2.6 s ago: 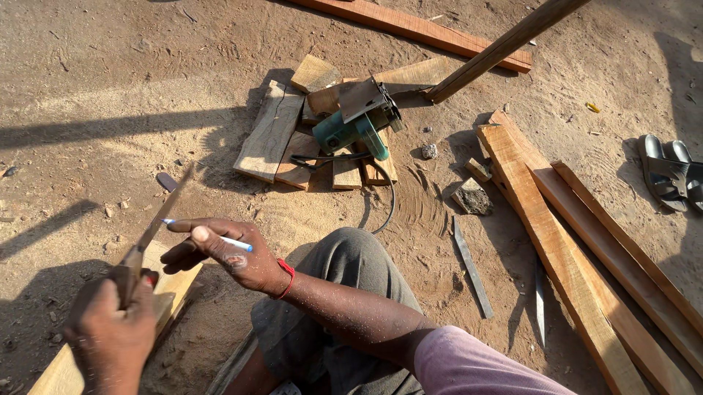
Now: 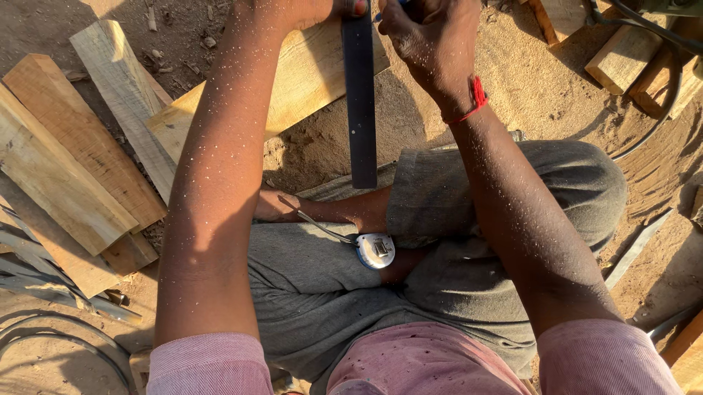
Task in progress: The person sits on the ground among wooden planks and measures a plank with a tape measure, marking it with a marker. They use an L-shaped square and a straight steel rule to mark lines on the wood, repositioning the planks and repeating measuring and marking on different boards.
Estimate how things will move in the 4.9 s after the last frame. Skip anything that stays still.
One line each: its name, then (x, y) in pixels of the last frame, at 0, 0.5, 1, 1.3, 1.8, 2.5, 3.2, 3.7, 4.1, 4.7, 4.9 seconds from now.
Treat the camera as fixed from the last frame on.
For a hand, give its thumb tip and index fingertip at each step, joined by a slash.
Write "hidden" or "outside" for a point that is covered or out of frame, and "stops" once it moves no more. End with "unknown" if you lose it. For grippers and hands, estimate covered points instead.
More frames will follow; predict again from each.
L-shaped try square: hidden (439, 51) outside outside (411, 35) stops
blue and white marker pen: (391, 8) (482, 42) (468, 8) (453, 22) outside (444, 19) (449, 23) (471, 8) (482, 10) (364, 158) (347, 141)
blue and white tape measure: (376, 250) (376, 250) (376, 250) (376, 250) (376, 250) (376, 250) (376, 250) (376, 250) (381, 236) (295, 198) (296, 196)
short pale wooden plank: (126, 97) (126, 97) (126, 97) (152, 139) (130, 135) (255, 53) (286, 69) (281, 89) stops
right hand: (386, 7)/(385, 19) (451, 33)/(424, 23) (447, 30)/(448, 11) (430, 51)/(440, 22) outside (404, 17)/(402, 3) (417, 15)/(405, 3) outside outside (347, 203)/(325, 158) (320, 174)/(309, 149)

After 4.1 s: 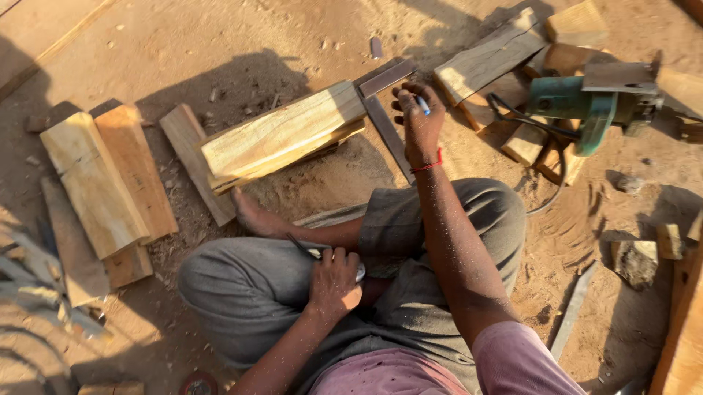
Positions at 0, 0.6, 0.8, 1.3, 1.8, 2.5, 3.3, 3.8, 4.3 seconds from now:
blue and white marker pen: (422, 104) (338, 172) (329, 164) (341, 110) (366, 93) (361, 92) (384, 92) (387, 95) (375, 98)
blue and white tape measure: (354, 270) (286, 209) (288, 193) (252, 150) (237, 149) (235, 150) (239, 143) stops
left hand: (356, 280)/(351, 262) (279, 203)/(272, 194) (300, 192)/(278, 174) (256, 155)/(253, 136) (242, 158)/(235, 147) (243, 151)/(235, 149) (254, 143)/(243, 136) stops
right hand: (404, 91)/(403, 86) (324, 200)/(312, 171) (307, 181)/(301, 168) (319, 129)/(324, 112) (345, 99)/(355, 88) (343, 101)/(349, 72) (365, 103)/(364, 98) (367, 105)/(368, 102) (354, 110)/(355, 103)

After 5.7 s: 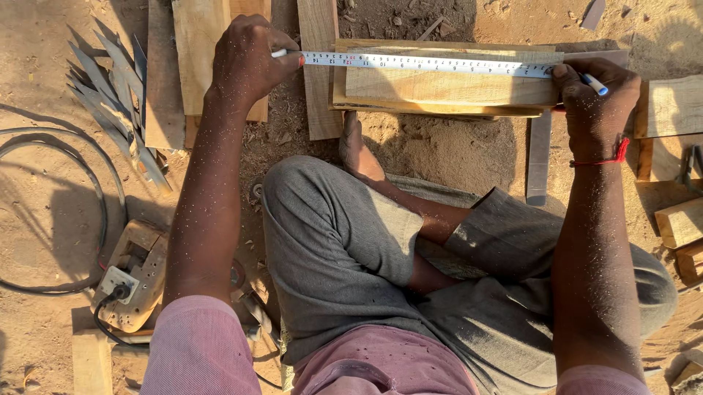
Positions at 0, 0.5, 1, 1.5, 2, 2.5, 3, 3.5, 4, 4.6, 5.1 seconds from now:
L-shaped try square: (539, 137) (539, 137) (539, 137) (566, 118) (692, 61) (524, 44) (423, 77) (462, 111) (476, 116) (495, 116) (513, 120)
blue and white marker pen: (591, 82) (625, 85) (585, 136) (594, 126) (605, 115) (570, 145) (523, 94) (541, 107) (544, 107) (631, 106) (590, 94)
blue and white tape measure: (278, 56) (324, 69) (438, 230) (398, 213) (404, 229) stops
short pale wooden plank: (450, 79) (450, 79) (450, 79) (450, 79) (450, 79) (450, 79) (399, 72) (434, 90) (451, 93) (470, 97) (470, 97)
left hand: (296, 59)/(291, 50) (336, 72)/(327, 59) (443, 233)/(437, 216) (407, 222)/(400, 192) (427, 167)/(423, 135) (436, 3)/outside (410, 16)/(395, 3) (451, 56)/(435, 25) (471, 77)/(441, 44) (482, 74)/(457, 45) (503, 75)/(476, 44)
right hand: (561, 71)/(561, 63) (584, 65)/(577, 68) (561, 132)/(575, 123) (524, 147)/(535, 147) (576, 110)/(579, 104) (541, 144)/(527, 121) (503, 98)/(524, 71) (529, 89)/(535, 67) (533, 89)/(537, 66) (642, 91)/(616, 80) (590, 88)/(581, 82)

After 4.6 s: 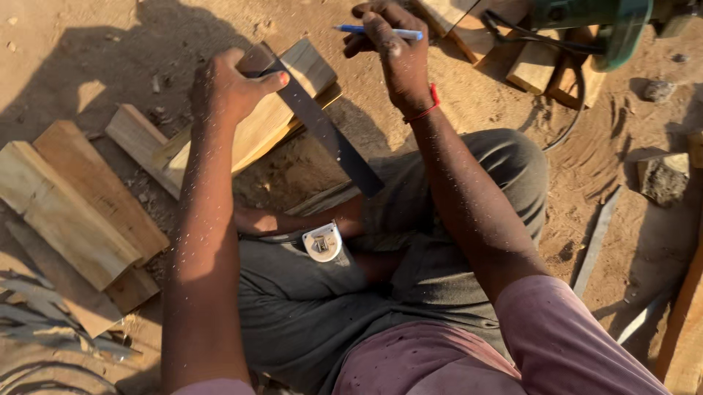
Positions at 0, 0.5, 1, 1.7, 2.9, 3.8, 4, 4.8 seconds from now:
L-shaped try square: (308, 110) (321, 103) (325, 102) (327, 99) (234, 31) (308, 78) (302, 84) (300, 85)
blue and white marker pen: (379, 31) (345, 45) (337, 49) (364, 78) (348, 39) (387, 70) (393, 70) (390, 64)
short pale wooden plank: (255, 118) (255, 118) (255, 118) (255, 118) (255, 118) (241, 123) (235, 124) (227, 124)
left hand: (282, 83)/(249, 76) (298, 71)/(261, 64) (302, 69)/(264, 60) (305, 66)/(266, 58) (313, 18)/(264, 9) (296, 108)/(279, 84) (300, 108)/(278, 83) (293, 113)/(277, 96)
right hand: (370, 18)/(355, 20) (338, 43)/(333, 41) (328, 50)/(327, 43) (343, 77)/(344, 75) (325, 64)/(326, 27) (364, 64)/(365, 67) (369, 64)/(371, 68) (364, 57)/(366, 63)

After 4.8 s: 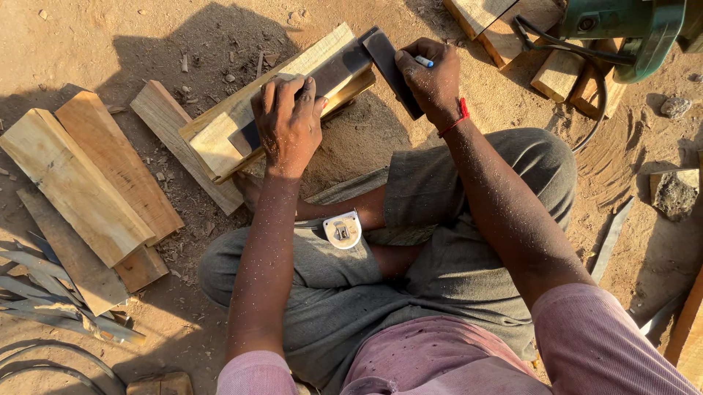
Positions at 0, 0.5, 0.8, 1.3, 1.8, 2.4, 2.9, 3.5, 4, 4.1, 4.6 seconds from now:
L-shaped try square: (335, 74) (334, 76) (337, 78) (338, 74) (333, 78) (318, 89) (336, 78) stops
blue and white marker pen: (422, 61) (425, 70) (427, 73) (421, 17) (367, 21) (332, 17) (291, 74) (287, 57) (408, 17) (447, 32) (400, 80)
left hand: (325, 101)/(312, 82) (326, 96)/(313, 83) (330, 97)/(314, 85) (325, 96)/(313, 83) (315, 92)/(313, 89) (315, 97)/(309, 102) (315, 94)/(300, 113) (316, 95)/(298, 111) (317, 92)/(306, 89) stops
right hand: (398, 53)/(398, 59) (404, 60)/(404, 65) (405, 61)/(406, 66) (405, 18)/(405, 22) (359, 26)/(368, 33) (324, 48)/(336, 44) (308, 71)/(312, 52) (302, 59)/(306, 54) (398, 17)/(397, 4) (425, 27)/(419, 17) (384, 77)/(387, 69)

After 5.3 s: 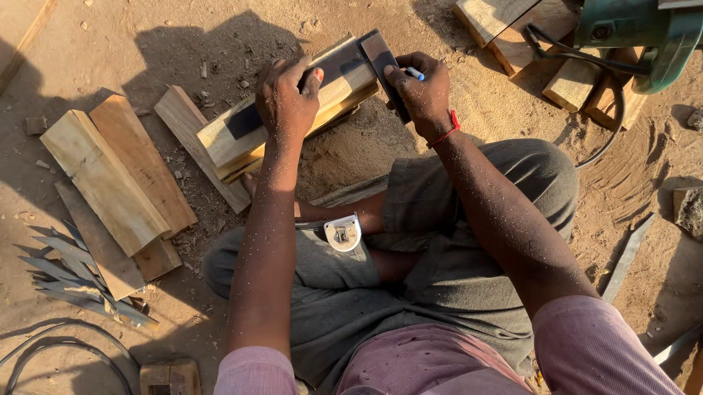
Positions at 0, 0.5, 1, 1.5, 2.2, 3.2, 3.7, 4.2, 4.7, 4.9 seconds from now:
L-shaped try square: (335, 66) (334, 63) (335, 63) (340, 60) (340, 56) (353, 64) (352, 64) (346, 62) (349, 62) (357, 68)
blue and white marker pen: (413, 74) (415, 66) (390, 53) (394, 39) (422, 42) (427, 101) (416, 25) (378, 36) (385, 35) (429, 42)
left hand: (314, 74)/(307, 58) (314, 64)/(307, 60) (313, 61)/(308, 59) (315, 59)/(311, 65) (316, 53)/(304, 51) (375, 73)/(318, 18) (383, 74)/(317, 25) (373, 71)/(321, 25) (371, 73)/(321, 31) (377, 79)/(321, 35)
right hand: (388, 68)/(391, 65) (395, 57)/(400, 53) (370, 59)/(370, 58) (376, 41)/(379, 37) (393, 31)/(399, 32) (396, 87)/(389, 101) (402, 23)/(398, 28) (361, 42)/(359, 32) (367, 42)/(364, 36) (412, 51)/(405, 45)

